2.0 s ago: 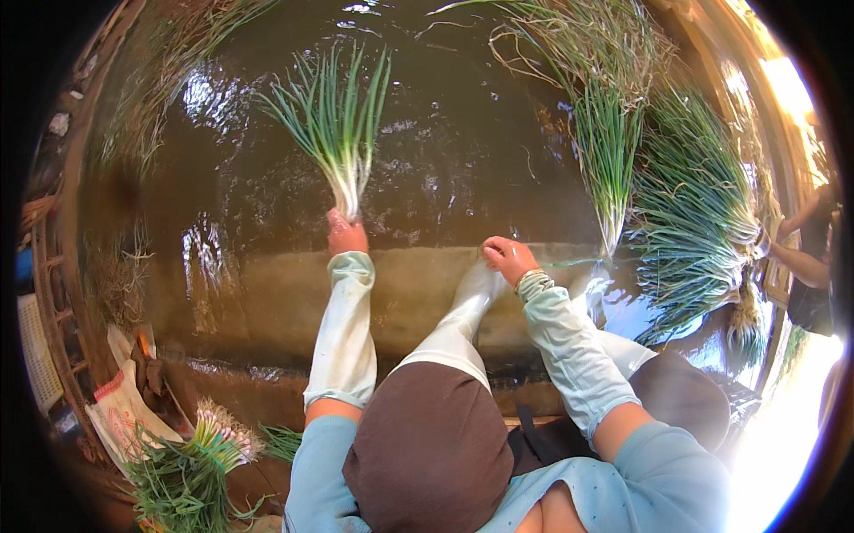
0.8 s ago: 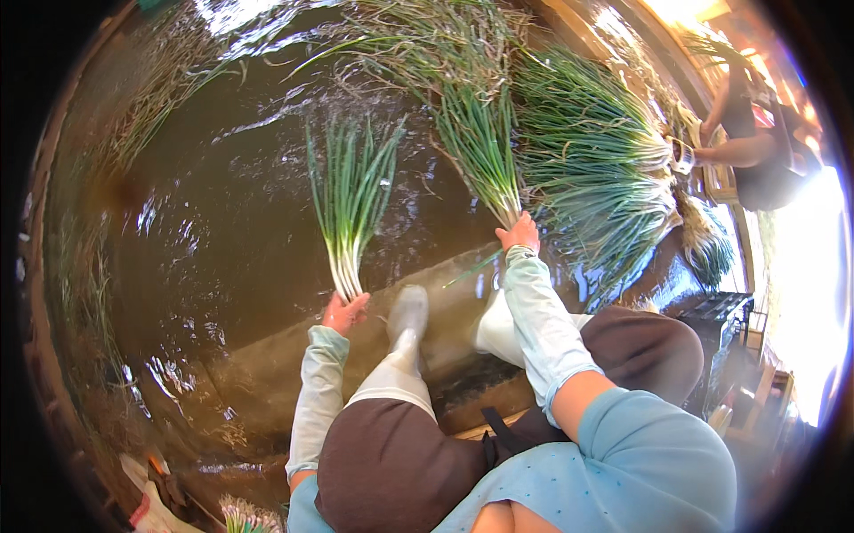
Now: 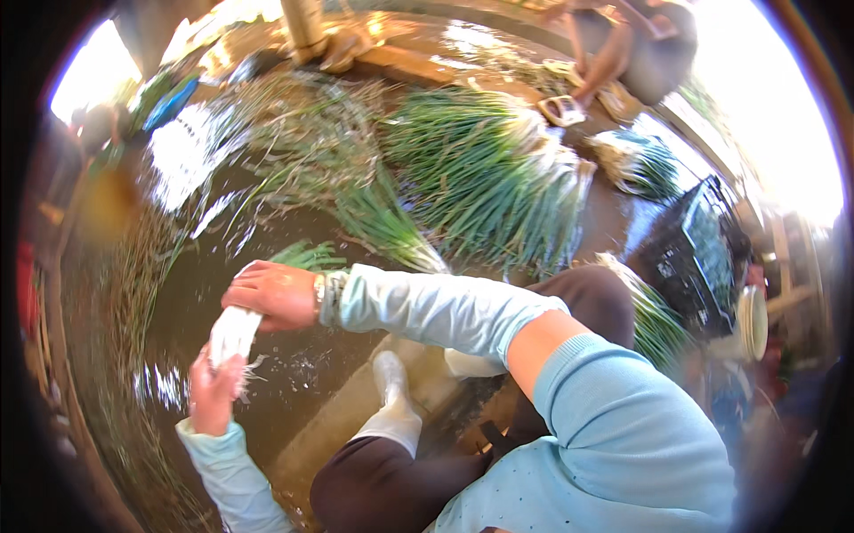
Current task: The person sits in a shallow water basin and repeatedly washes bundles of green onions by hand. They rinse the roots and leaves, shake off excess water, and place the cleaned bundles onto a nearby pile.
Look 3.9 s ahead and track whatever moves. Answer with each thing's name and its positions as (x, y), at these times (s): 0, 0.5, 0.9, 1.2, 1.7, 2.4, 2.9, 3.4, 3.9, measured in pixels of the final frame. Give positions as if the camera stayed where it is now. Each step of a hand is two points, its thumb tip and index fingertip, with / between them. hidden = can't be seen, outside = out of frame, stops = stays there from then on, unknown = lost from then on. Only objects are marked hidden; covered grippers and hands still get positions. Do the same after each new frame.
bunch of green onions: (251, 304) (657, 147) (696, 291) (629, 355) (628, 342) hidden hidden hidden hidden
bunch of green onions: (391, 229) (391, 229) (391, 229) (391, 229) (391, 229) (389, 235) (303, 214) (289, 327) (300, 334)
left hand: (238, 355)/(238, 332) (275, 336)/(267, 326) (299, 367)/(292, 351) (296, 380)/(288, 364) (304, 387)/(298, 372) (328, 388)/(318, 373) (289, 323)/(291, 306) (335, 361)/(336, 360) (362, 375)/(366, 373)
right hand: (257, 326)/(231, 302) (656, 113)/(659, 88) (689, 291)/(699, 272) (611, 343)/(615, 322) (593, 346)/(613, 311) (431, 289)/(439, 268) (311, 254)/(321, 254) (365, 357)/(360, 352) (336, 354)/(332, 352)

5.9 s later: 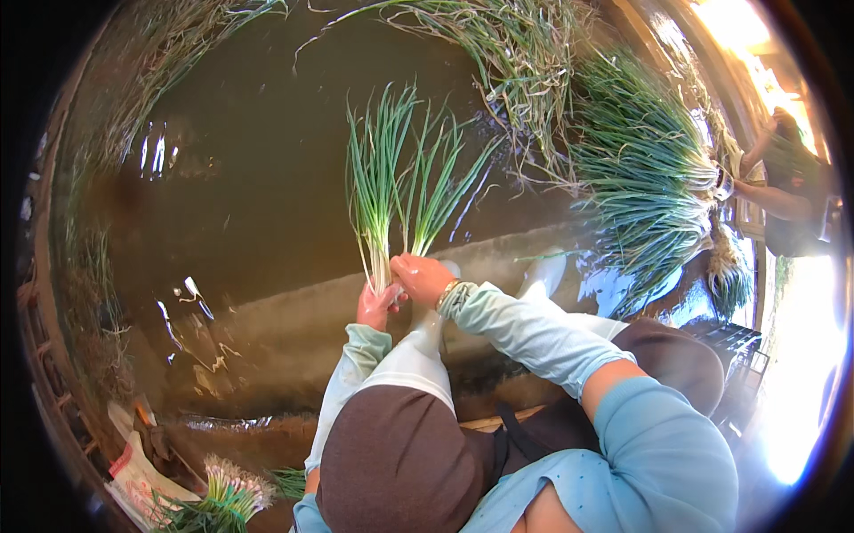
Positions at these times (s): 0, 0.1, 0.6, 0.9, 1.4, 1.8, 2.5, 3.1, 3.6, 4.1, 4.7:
bunch of green onions: (394, 193) (392, 194) (392, 211) (395, 205) (387, 220) (378, 223) (373, 232) (373, 238) (371, 230) (383, 216) (390, 212)
left hand: (394, 285)/(392, 276) (390, 284)/(388, 274) (398, 295)/(393, 288) (400, 294)/(393, 283) (391, 309)/(386, 304) (380, 314)/(380, 312) (374, 326)/(377, 325) (371, 328)/(372, 323) (364, 314)/(372, 312) (368, 291)/(388, 300) (381, 288)/(391, 280)
right hand: (399, 278)/(399, 268) (391, 294)/(395, 284) (441, 168)/(445, 178) (422, 244)/(420, 237) (505, 130)/(517, 111) (484, 178)/(478, 175) (390, 291)/(394, 287) (521, 177)/(518, 175) (431, 279)/(431, 288) (387, 238)/(392, 246) (439, 206)/(433, 209)

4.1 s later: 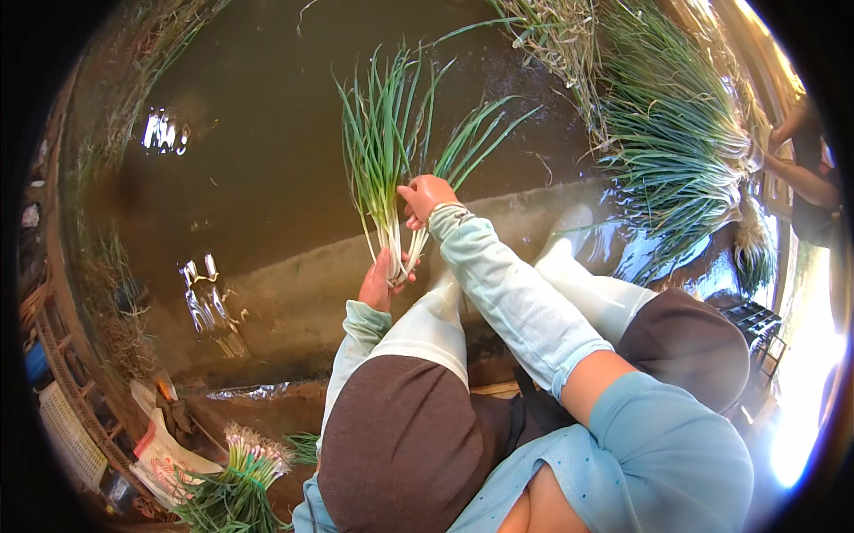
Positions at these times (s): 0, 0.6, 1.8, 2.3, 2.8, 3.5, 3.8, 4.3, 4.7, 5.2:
bunch of green onions: (396, 171) (403, 166) (396, 161) (418, 161) (421, 157) (424, 166) (426, 167) (427, 165) (424, 165) (432, 171)
left hand: (383, 251)/(404, 259) (396, 247)/(406, 238) (413, 246)/(405, 240) (422, 251)/(416, 244) (417, 248)/(417, 244) (409, 244)/(422, 244) (413, 240)/(420, 244) (413, 242)/(419, 246) (415, 236)/(421, 236) (418, 242)/(420, 244)
right hand: (402, 194)/(407, 202) (456, 159)/(450, 162) (442, 159)/(438, 158) (417, 209)/(418, 208) (410, 217)/(409, 222) (415, 199)/(422, 199) (441, 161)/(434, 170) (415, 189)/(421, 191) (433, 179)/(432, 181) (458, 131)/(454, 133)

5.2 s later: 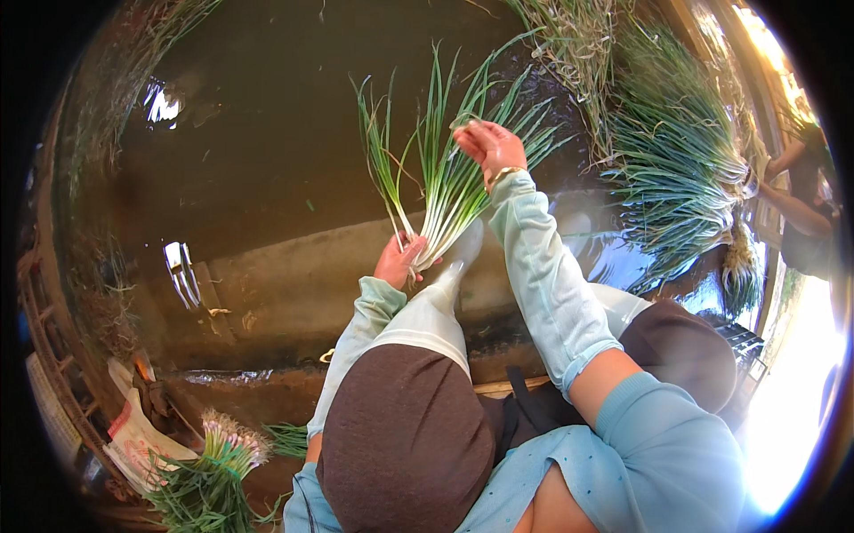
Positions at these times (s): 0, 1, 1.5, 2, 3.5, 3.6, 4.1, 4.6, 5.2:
bunch of green onions: (440, 167) (431, 164) (436, 181) (454, 169) (463, 176) (463, 174) (463, 182) (471, 185) (467, 188)
left hand: (420, 236)/(421, 238) (399, 235)/(408, 238) (412, 243)/(410, 244) (420, 246)/(417, 247) (406, 230)/(417, 232) (406, 229)/(415, 232) (414, 235)/(415, 237) (417, 237)/(416, 236) (420, 239)/(414, 243)
right hand: (472, 129)/(467, 131) (415, 175)/(416, 177) (486, 120)/(479, 121) (412, 197)/(417, 190) (418, 196)/(418, 201) (418, 194)/(419, 199) (457, 151)/(453, 155) (403, 201)/(411, 195) (508, 101)/(504, 108)

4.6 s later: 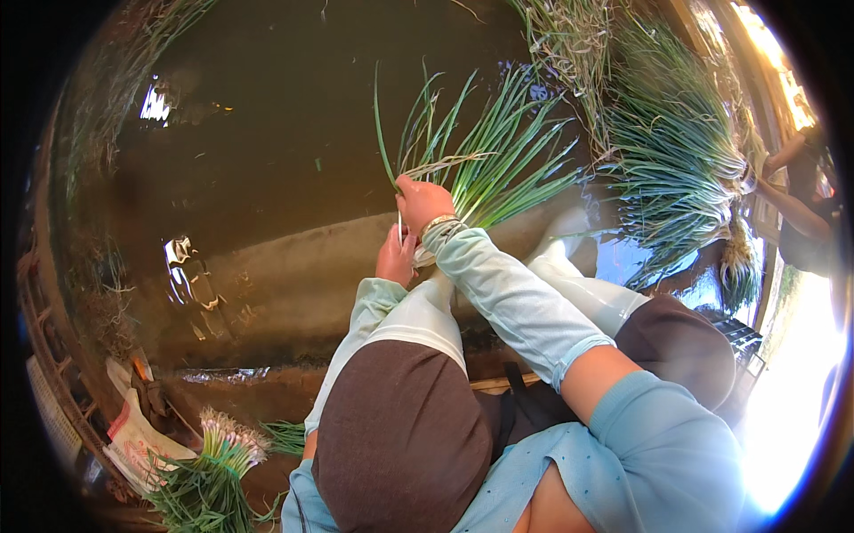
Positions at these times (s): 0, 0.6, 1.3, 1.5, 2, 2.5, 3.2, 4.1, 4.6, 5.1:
bunch of green onions: (467, 180) (463, 183) (457, 183) (461, 182) (454, 187) (464, 188) (454, 193) (463, 173) (467, 179) (309, 236)
left hand: (413, 232)/(412, 231) (416, 234)/(410, 239) (410, 241)/(403, 247) (410, 241)/(403, 246) (408, 243)/(401, 249) (408, 245)/(401, 251) (408, 245)/(401, 252) (375, 236)/(390, 232) (385, 243)/(390, 234) (196, 261)/(202, 258)
right hand: (399, 196)/(407, 190) (504, 95)/(500, 102) (473, 20)/(469, 20) (505, 31)/(510, 33) (460, 82)/(455, 80) (394, 160)/(403, 171) (435, 90)/(424, 87) (413, 209)/(407, 206) (415, 239)/(399, 217) (507, 117)/(512, 109)

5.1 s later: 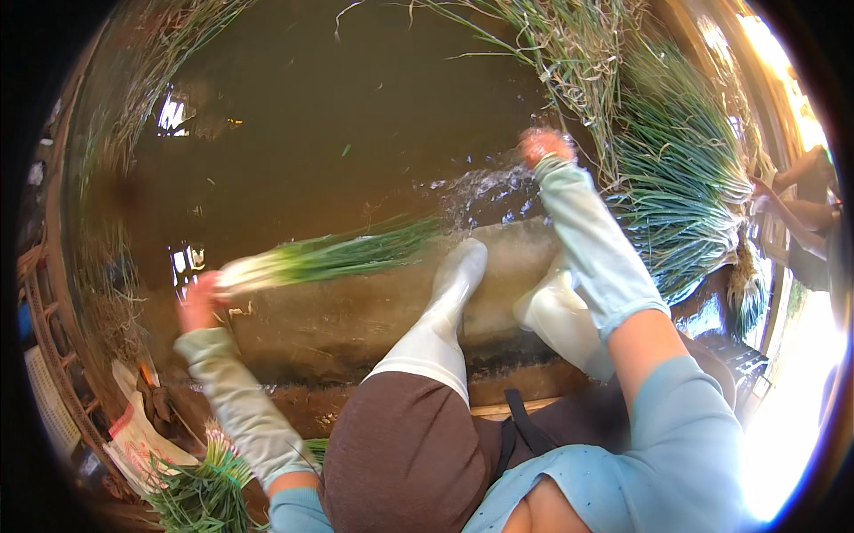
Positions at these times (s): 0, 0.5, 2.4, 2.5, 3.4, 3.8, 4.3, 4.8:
bunch of green onions: (320, 260) (117, 133) (336, 173) (335, 175) (355, 193) (358, 193) (366, 189) (378, 192)
left hand: (208, 279)/(214, 275) (127, 210)/(116, 198) (331, 227)/(332, 233) (310, 225)/(314, 230) (394, 261)/(408, 254) (388, 267)/(400, 257) (395, 254)/(410, 244) (389, 262)/(414, 253)
right hand: (517, 146)/(522, 138) (417, 186)/(402, 173) (376, 259)/(380, 265) (375, 261)/(380, 267) (391, 200)/(394, 203) (399, 210)/(398, 215) (423, 204)/(420, 204) (494, 126)/(472, 129)

